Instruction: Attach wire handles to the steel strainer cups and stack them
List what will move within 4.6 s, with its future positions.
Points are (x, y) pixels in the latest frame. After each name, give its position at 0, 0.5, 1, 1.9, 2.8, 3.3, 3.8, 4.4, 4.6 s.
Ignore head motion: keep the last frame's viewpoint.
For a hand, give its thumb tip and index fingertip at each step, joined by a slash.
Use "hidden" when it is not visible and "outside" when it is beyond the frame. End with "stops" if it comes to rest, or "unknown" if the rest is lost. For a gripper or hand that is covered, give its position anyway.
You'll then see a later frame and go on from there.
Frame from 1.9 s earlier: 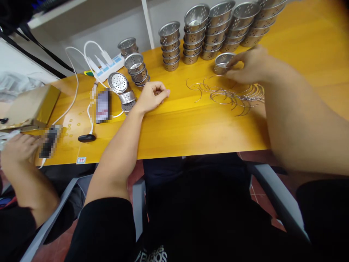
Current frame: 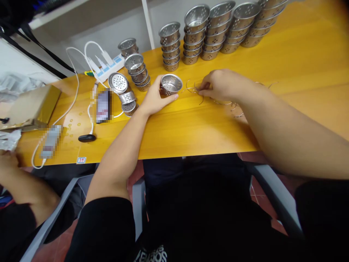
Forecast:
perforated steel strainer cup: (171, 86) (171, 86) (171, 87) (168, 84) (169, 83) (178, 87) stops
curved wire handle: hidden hidden hidden (218, 83) (191, 72) (188, 78) (185, 77) (181, 88) (178, 90)
left hand: (180, 97)/(171, 80) (179, 99)/(170, 80) (178, 100)/(171, 81) (175, 95)/(167, 75) (183, 91)/(170, 70) (188, 94)/(179, 75) (193, 100)/(182, 74) (189, 100)/(181, 80) (188, 98)/(181, 80)
right hand: (200, 93)/(200, 93) (206, 92)/(207, 95) (228, 95)/(227, 89) (224, 84)/(221, 85) (181, 83)/(187, 76) (176, 83)/(184, 82) (173, 85)/(179, 78) (178, 94)/(189, 86) (178, 94)/(189, 85)

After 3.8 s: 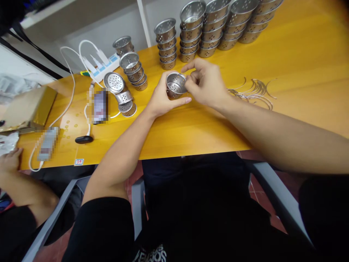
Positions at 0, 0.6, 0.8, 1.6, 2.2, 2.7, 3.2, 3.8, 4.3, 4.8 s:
perforated steel strainer cup: (176, 85) (175, 86) (175, 86) (175, 86) (172, 82) (167, 80) (122, 49) (122, 54) (124, 56) (122, 58)
curved wire handle: (182, 76) (177, 87) (175, 89) (175, 89) (174, 87) (167, 83) hidden hidden hidden hidden
left hand: (190, 99)/(180, 73) (187, 99)/(179, 79) (185, 96)/(179, 78) (185, 99)/(178, 78) (180, 96)/(172, 73) (176, 91)/(168, 67) (132, 63)/(110, 39) (132, 59)/(117, 45) (136, 62)/(110, 50) (164, 72)/(149, 45)
right hand: (170, 84)/(176, 77) (174, 93)/(186, 84) (175, 93)/(186, 84) (177, 94)/(183, 86) (176, 93)/(174, 88) (176, 91)/(174, 78) (180, 87)/(181, 78) (183, 83)/(181, 79) (180, 88)/(181, 82) (182, 86)/(181, 80)

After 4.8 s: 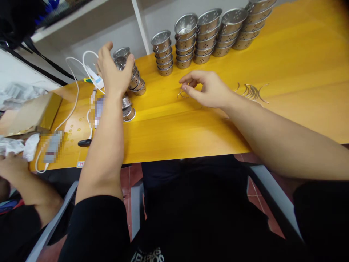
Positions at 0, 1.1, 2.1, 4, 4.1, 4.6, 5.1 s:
stack of steel strainer cups: (163, 55) (163, 55) (166, 62) (253, 50) (253, 50) (251, 57) (251, 57)
perforated steel strainer cup: (161, 40) (161, 40) (163, 45) (286, 16) (286, 15) (287, 14) (227, 52)
left hand: (160, 80)/(147, 55) (171, 99)/(172, 93) (168, 97)/(171, 92) (168, 99)/(171, 94) (168, 99)/(171, 94) (167, 99)/(171, 94) (172, 97)/(169, 83)
right hand: (178, 92)/(178, 86) (180, 91)/(180, 83) (174, 62)/(172, 54) (261, 48)/(281, 3) (265, 48)/outside (264, 48)/(308, 2) unknown

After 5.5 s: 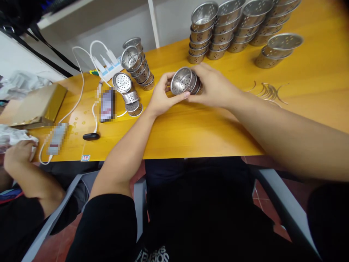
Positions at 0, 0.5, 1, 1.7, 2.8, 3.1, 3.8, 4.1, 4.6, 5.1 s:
perforated steel strainer cup: (183, 82) (182, 77) (171, 77) (172, 80) (171, 81) (170, 82) (180, 88) stops
perforated steel strainer cup: (194, 83) (201, 78) (219, 66) (238, 54) stops
perforated steel strainer cup: (198, 86) (203, 83) (218, 76) (233, 68) stops
curved wire handle: hidden hidden hidden hidden (197, 84) (201, 78) (191, 78) (190, 81) (187, 84) (184, 91)
left hand: (188, 94)/(181, 73) (191, 85)/(180, 70) (182, 85)/(170, 63) (179, 90)/(172, 71) (179, 93)/(168, 73) (179, 93)/(169, 75) (187, 98)/(181, 80) (189, 99)/(181, 81) (194, 99)/(184, 81) (193, 103)/(185, 83)
right hand: (175, 99)/(177, 79) (181, 94)/(177, 74) unknown

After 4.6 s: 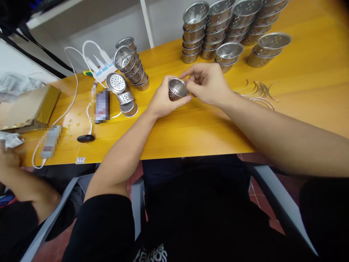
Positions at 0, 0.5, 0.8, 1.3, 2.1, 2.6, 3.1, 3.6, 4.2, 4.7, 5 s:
perforated steel strainer cup: (178, 90) (177, 90) (177, 89) (177, 89) (175, 87) (172, 83) (166, 83) (163, 84) (166, 84) hidden hidden
perforated steel strainer cup: (229, 52) (229, 52) (229, 52) (229, 52) (229, 52) (229, 52) (229, 52) (222, 54) (224, 35) (174, 81) (171, 80)
curved wire handle: (181, 84) (178, 91) (177, 92) (177, 92) (174, 91) (172, 87) hidden hidden hidden hidden hidden
left hand: (190, 99)/(178, 81) (188, 103)/(180, 83) (186, 103)/(180, 83) (185, 99)/(180, 82) (186, 98)/(179, 78) (180, 93)/(174, 74) (173, 91)/(163, 74) (170, 91)/(158, 74) (175, 88)/(164, 65) (182, 92)/(172, 65) (179, 89)/(169, 63)
right hand: (172, 84)/(181, 82) (177, 92)/(187, 89) (177, 95)/(187, 90) (174, 95)/(187, 88) (176, 97)/(183, 84) (178, 98)/(173, 88) (198, 75)/(189, 65) (223, 64)/(221, 59) (219, 56)/(219, 50) (191, 87)/(186, 74) (211, 94)/(208, 89)

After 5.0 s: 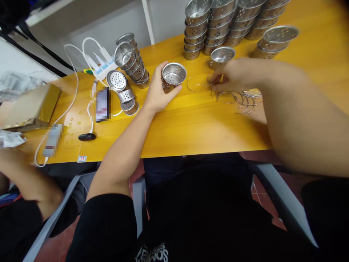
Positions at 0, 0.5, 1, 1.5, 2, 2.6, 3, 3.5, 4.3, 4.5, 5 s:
perforated steel strainer cup: (173, 76) (174, 76) (172, 78) (170, 77) (170, 78) (172, 76) (170, 78) (171, 76) (180, 80) (181, 82) (182, 83)
curved wire handle: (210, 86) (213, 77) (202, 64) (196, 66) (192, 70) (193, 68) (192, 68) (193, 68) (189, 71) (188, 72) (187, 75)
left hand: (181, 86)/(170, 60) (181, 87)/(170, 61) (182, 93)/(169, 66) (180, 87)/(168, 62) (180, 92)/(167, 65) (180, 86)/(170, 61) (183, 84)/(170, 65) (181, 88)/(170, 59) (190, 90)/(181, 66) (190, 89)/(180, 67) (189, 97)/(181, 68)
right hand: (213, 92)/(210, 86) (215, 79)/(214, 79) (193, 68)/(202, 67) (189, 70)/(197, 71) (187, 74)/(193, 73) (189, 72)/(196, 72) (188, 72)/(196, 73) (191, 72)/(196, 72) (178, 74)/(186, 75) stops

